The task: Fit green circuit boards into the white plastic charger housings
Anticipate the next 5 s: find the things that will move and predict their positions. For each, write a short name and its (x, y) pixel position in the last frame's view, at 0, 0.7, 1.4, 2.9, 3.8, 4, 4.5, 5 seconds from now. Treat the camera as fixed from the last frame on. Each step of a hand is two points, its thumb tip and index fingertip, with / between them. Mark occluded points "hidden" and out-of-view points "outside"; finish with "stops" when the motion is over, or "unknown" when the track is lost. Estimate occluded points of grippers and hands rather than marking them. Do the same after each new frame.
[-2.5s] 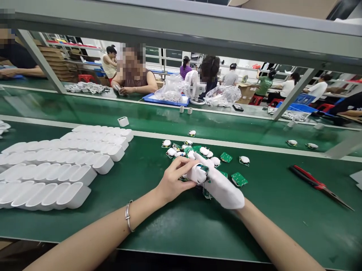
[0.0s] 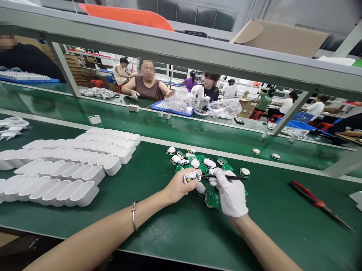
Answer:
white plastic charger housing: (192, 178) (195, 185) (198, 184) (194, 176) (222, 145) stops
black tweezers: (223, 177) (219, 179) (222, 180) hidden hidden hidden (225, 201) (225, 201)
green circuit board with white cap: (192, 178) (195, 186) (195, 186) hidden hidden hidden hidden hidden
green circuit board with white cap: hidden hidden hidden hidden (199, 190) (199, 190) (199, 190) (182, 204)
left hand: (201, 180)/(201, 178) (202, 192)/(202, 190) (202, 192)/(201, 190) (189, 163)/(192, 153) (135, 149)/(137, 144) (136, 148)/(140, 144) (157, 153)/(158, 142) (168, 154)/(167, 143)
right hand: (215, 169)/(216, 172) (209, 171)/(209, 176) (214, 172)/(213, 175) (191, 176)/(187, 171) unknown

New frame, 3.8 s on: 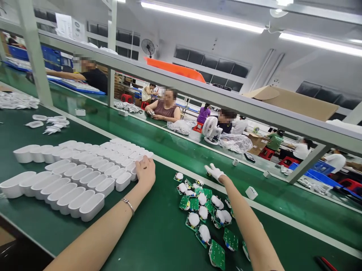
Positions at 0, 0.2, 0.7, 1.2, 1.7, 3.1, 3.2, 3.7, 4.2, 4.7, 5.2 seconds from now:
white plastic charger housing: hidden hidden (169, 171) (175, 172) (192, 191) (195, 228) (195, 225) (201, 211) (200, 212) (196, 216) (177, 180)
green circuit board with white cap: (204, 235) (204, 235) (204, 235) (181, 248) (184, 265) (200, 226) (201, 224) (213, 211) (208, 214) (201, 217) (176, 179)
left hand: (148, 167)/(150, 162) (149, 167)/(153, 163) (166, 176)/(169, 165) (177, 180)/(178, 168) (195, 206)/(199, 178) (193, 234)/(200, 226) (195, 228)/(202, 223) (209, 236)/(212, 205) (202, 227)/(208, 203) (195, 229)/(207, 211) (184, 187)/(182, 181)

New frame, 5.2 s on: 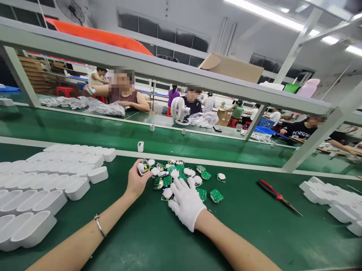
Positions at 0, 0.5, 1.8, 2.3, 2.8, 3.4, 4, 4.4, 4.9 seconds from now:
white plastic charger housing: (142, 168) (149, 171) (166, 185) (170, 186) (169, 190) (167, 186) stops
green circuit board with white cap: (144, 168) (151, 171) (174, 186) (177, 186) (175, 189) (174, 186) stops
left hand: (151, 172)/(148, 167) (156, 174)/(154, 165) (167, 191)/(174, 177) (170, 192)/(176, 177) (174, 194)/(179, 181) (168, 195)/(173, 175) (165, 190)/(173, 177) (167, 190)/(173, 176) (171, 193)/(174, 177)
right hand: (174, 197)/(174, 181) (178, 190)/(174, 186) (179, 192)/(173, 180) (178, 192)/(180, 171) (333, 201)/(323, 206) (175, 190)/(173, 176) (177, 191)/(177, 176) (175, 191)/(174, 176) (177, 193)/(176, 179)

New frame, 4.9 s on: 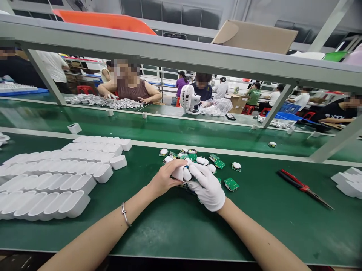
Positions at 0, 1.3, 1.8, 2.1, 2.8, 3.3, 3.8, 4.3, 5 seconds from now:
white plastic charger housing: (180, 173) (184, 176) (181, 173) (181, 174) (179, 171) (178, 177) (175, 167) (179, 174) (180, 173)
right hand: (191, 180)/(190, 166) (197, 164)/(190, 164) (189, 180)/(188, 166) (194, 181)/(193, 168) (189, 180)/(190, 168) (189, 183)/(185, 172) (190, 180)/(189, 172) (188, 182)/(188, 173) (192, 178)/(193, 154)

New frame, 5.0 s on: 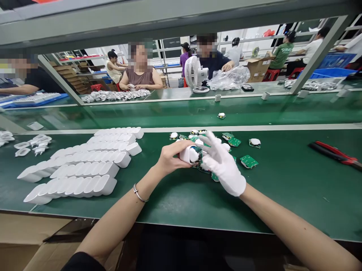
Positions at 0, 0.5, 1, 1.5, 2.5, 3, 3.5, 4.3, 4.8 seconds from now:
white plastic charger housing: (188, 154) (196, 160) (185, 149) (173, 145) (154, 136) (176, 152) (182, 158) stops
black tweezers: hidden (237, 172) (237, 172) (214, 165) (174, 116) (225, 126) (209, 154) (209, 153) (215, 155)
green circuit board with white cap: (195, 155) (197, 162) (184, 148) (176, 143) (180, 149) (182, 152) (187, 158) stops
left hand: (198, 164)/(197, 146) (202, 172)/(202, 152) (187, 151)/(194, 145) (176, 142)/(183, 142) (157, 134)/(163, 133) (182, 154)/(189, 152) (188, 162)/(193, 161) (187, 165)/(193, 167) (186, 163)/(192, 165)
right hand: (199, 158)/(200, 133) (198, 152)/(189, 153) (294, 140)/(302, 140) (231, 172)/(226, 172) (178, 115)/(181, 114) (226, 127)/(222, 131) (205, 153)/(202, 151) (201, 152)/(199, 152) (204, 152)/(201, 151)

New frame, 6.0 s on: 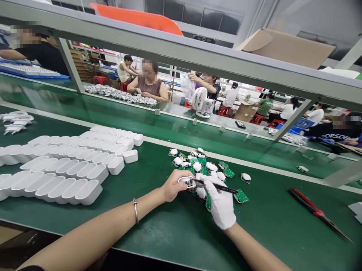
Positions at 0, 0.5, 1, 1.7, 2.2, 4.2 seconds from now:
white plastic charger housing: (187, 182) (179, 168) (200, 144) stops
white plastic charger housing: (131, 156) (131, 156) (131, 156) (148, 154) (159, 152) (193, 180)
black tweezers: (216, 186) (199, 196) (181, 207) stops
green circuit board with white cap: hidden hidden (201, 196) (201, 196) hidden (202, 184)
left hand: (189, 185)/(192, 187) (185, 168)/(187, 159) (171, 156)/(171, 150) (154, 158)/(157, 151) (161, 159)/(155, 149) (195, 185)/(204, 171)

